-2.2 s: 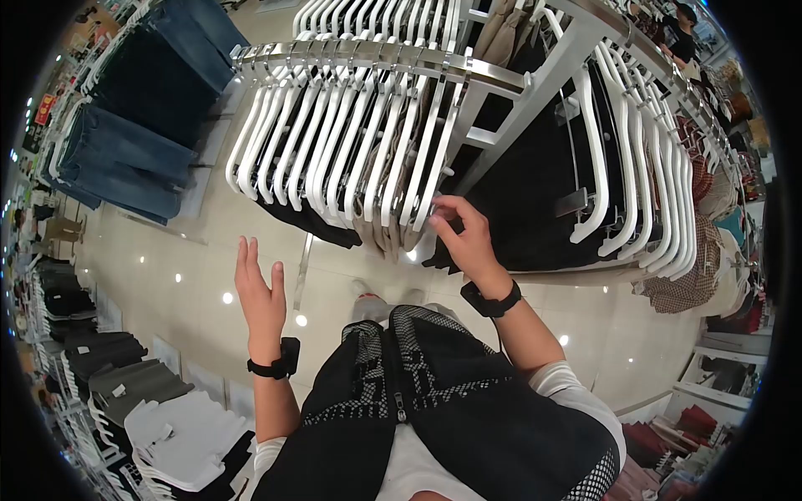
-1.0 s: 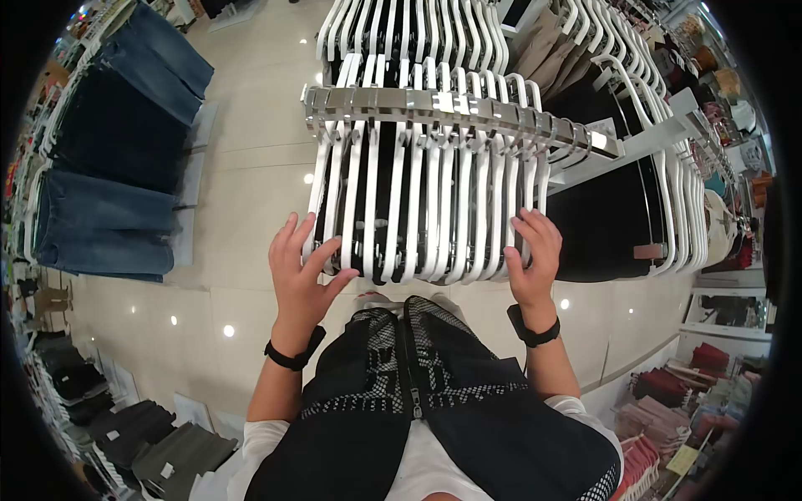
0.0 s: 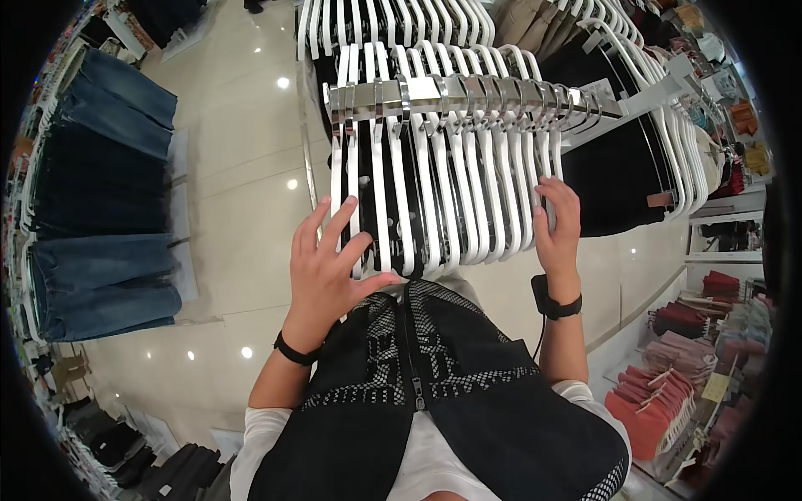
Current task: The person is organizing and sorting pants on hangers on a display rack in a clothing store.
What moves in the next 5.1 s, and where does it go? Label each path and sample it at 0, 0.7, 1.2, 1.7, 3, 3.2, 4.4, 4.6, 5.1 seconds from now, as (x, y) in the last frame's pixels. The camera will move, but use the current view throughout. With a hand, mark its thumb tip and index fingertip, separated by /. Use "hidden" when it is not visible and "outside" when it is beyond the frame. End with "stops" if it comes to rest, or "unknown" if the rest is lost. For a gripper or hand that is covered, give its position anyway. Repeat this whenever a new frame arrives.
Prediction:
left hand: (399, 277)/(363, 244) (398, 276)/(362, 245) (402, 274)/(367, 241) (434, 265)/(397, 206) (465, 240)/(424, 195) (465, 241)/(424, 203) (479, 262)/(470, 231) (485, 266)/(473, 238) (657, 244)/(667, 218)
right hand: (540, 209)/(540, 189) (540, 207)/(539, 189) (537, 210)/(541, 190) (539, 220)/(551, 183) (513, 250)/(532, 177) (515, 253)/(533, 180) (595, 266)/(607, 242) (641, 256)/(654, 242) (704, 218)/(719, 207)

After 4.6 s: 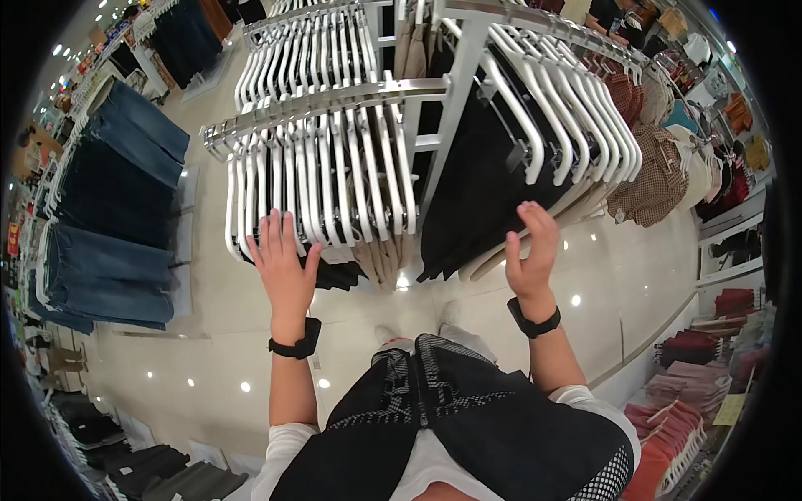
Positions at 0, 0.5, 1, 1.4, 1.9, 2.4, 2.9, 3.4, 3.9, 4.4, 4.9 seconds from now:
bunch of beige shorts on white hangers: (599, 113) (599, 113) (602, 120) (598, 109) (595, 98) (612, 99) (620, 103) (616, 104) (601, 103) (603, 103) (631, 112)
left hand: (314, 245)/(288, 214) (520, 209)/(500, 165) (579, 173)/(571, 133) (594, 165)/(576, 118) (587, 170)/(569, 122) (632, 162)/(613, 129) (629, 175)/(617, 149) (596, 171)/(597, 144) (542, 160)/(524, 130) (520, 158)/(509, 127) (633, 171)/(615, 143)
right hand: (513, 233)/(520, 210) (638, 182)/(656, 161) (615, 172)/(626, 136) (614, 174)/(613, 130) (603, 173)/(608, 131) (630, 168)/(626, 131) (629, 172)/(631, 138) (623, 172)/(623, 139) (623, 175)/(616, 136) (622, 173)/(618, 134) (665, 175)/(651, 141)

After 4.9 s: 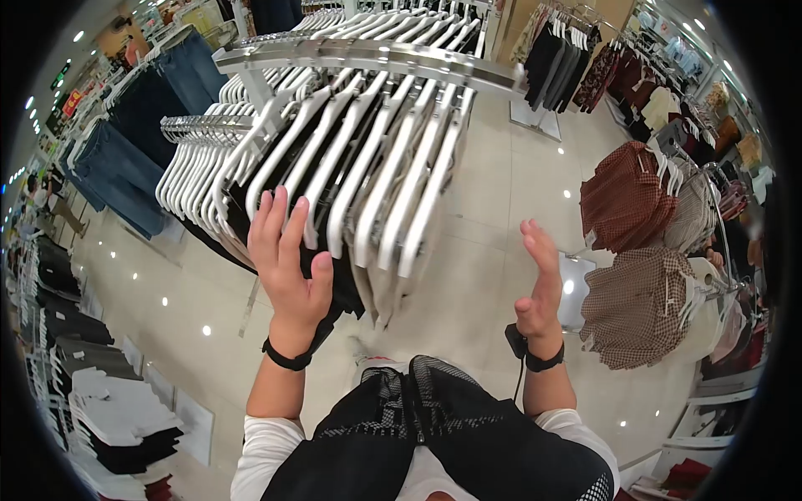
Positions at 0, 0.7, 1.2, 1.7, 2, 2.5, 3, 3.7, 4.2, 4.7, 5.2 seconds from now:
bunch of beige shorts on white hangers: (414, 163) (435, 146) (419, 141) (429, 148) (447, 152) (425, 169) (418, 170) (428, 164) stops
left hand: (325, 249)/(300, 198) (411, 249)/(379, 197) (395, 254)/(381, 207) (394, 241)/(363, 212) (450, 221)/(369, 212) (417, 229)/(327, 232) (403, 231)/(324, 228) (465, 209)/(420, 209) (547, 148)/(519, 141) (503, 77)/(488, 56) (474, 52)/(437, 43)
right hand: (516, 303)/(524, 236) (526, 236)/(514, 194) (497, 149)/(494, 127) (481, 98)/(456, 77) (459, 78)/(439, 62) (447, 65)/(415, 66) (451, 66)/(419, 67) (500, 72)/(478, 62) (538, 61)/(519, 63) (518, 36)/(506, 34) (488, 14)/(476, 11)

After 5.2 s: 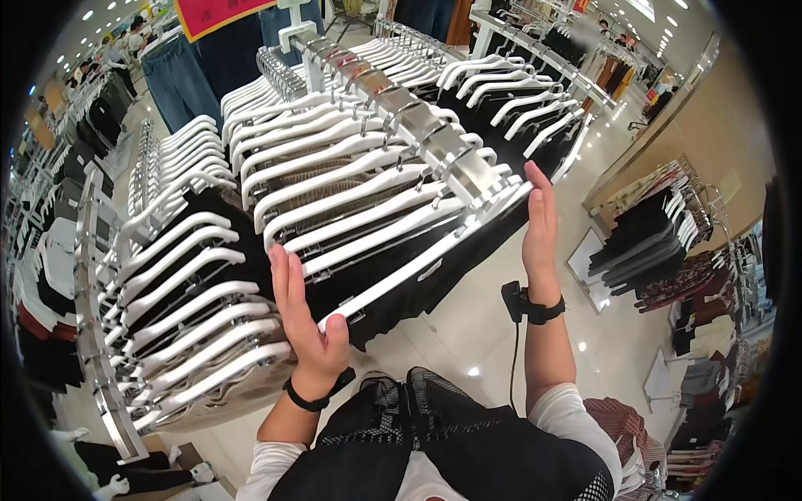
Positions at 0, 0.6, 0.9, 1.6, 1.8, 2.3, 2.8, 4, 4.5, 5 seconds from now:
left hand: (340, 310)/(289, 254) (320, 299)/(301, 271) (311, 305)/(302, 287) (325, 312)/(299, 275) (329, 311)/(295, 264) unknown
right hand: (536, 188)/(530, 163) (520, 168)/(506, 163) (516, 169)/(506, 165) (516, 170)/(504, 158) (516, 171)/(503, 154) (521, 172)/(504, 150) (522, 175)/(502, 152) (517, 184)/(494, 158) stops

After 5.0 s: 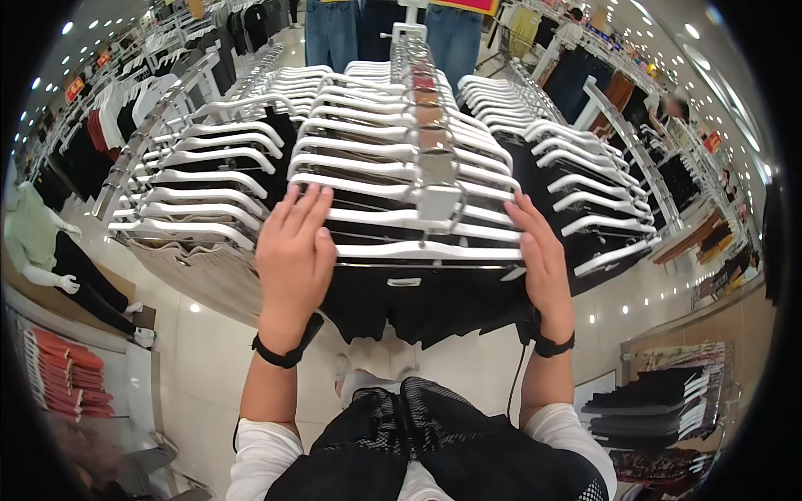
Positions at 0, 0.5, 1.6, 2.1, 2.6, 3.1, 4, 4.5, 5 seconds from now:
black shorts on white clip hanger: (612, 269) (612, 269) (612, 269) (612, 269) (612, 269) (620, 258) (616, 253) (629, 267) (620, 272)
left hand: (318, 229)/(327, 191) (323, 217)/(314, 177) (330, 233)/(344, 207) (571, 386)/(575, 357) (605, 279)/(615, 239) (610, 241)/(588, 196) (591, 213)/(571, 187) (615, 250)/(601, 234) (618, 251)/(606, 239)
right hand: (526, 234)/(509, 206) (529, 239)/(528, 216) (520, 271)/(537, 239) (578, 372)/(574, 341) (615, 362)/(609, 342) (668, 266)/(670, 253) (662, 231)/(653, 203) (686, 249)/(656, 230) (672, 246)/(656, 234)

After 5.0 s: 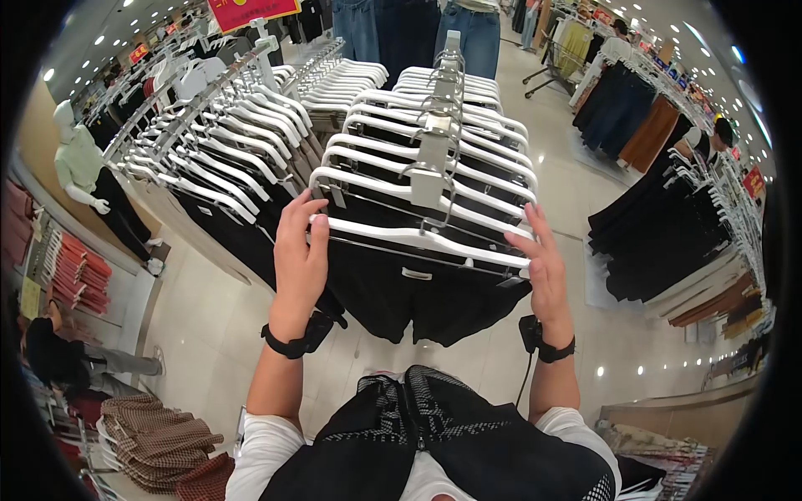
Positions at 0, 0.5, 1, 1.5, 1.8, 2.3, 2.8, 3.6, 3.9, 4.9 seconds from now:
black shorts on white clip hanger: (417, 272) (410, 261) (426, 248) (442, 248) (444, 247) (441, 248) (440, 247) (408, 239) (410, 233) (451, 238)
left hand: (320, 215)/(323, 201) (320, 200)/(335, 167) (332, 186)/(344, 153) (332, 189)/(341, 157) (329, 191)/(337, 153) (321, 197)/(327, 157) (325, 202)/(335, 159) (333, 203)/(336, 168) (337, 193)/(343, 167) (481, 281)/(479, 270)
right hand: (534, 256)/(511, 231) (522, 254)/(518, 219) (520, 258)/(517, 226) (526, 254)/(516, 221) (526, 246)/(514, 216) (525, 243)/(510, 215) (534, 238)/(513, 213) (541, 227)/(537, 205) (545, 227)/(540, 207) (538, 177)/(531, 163)

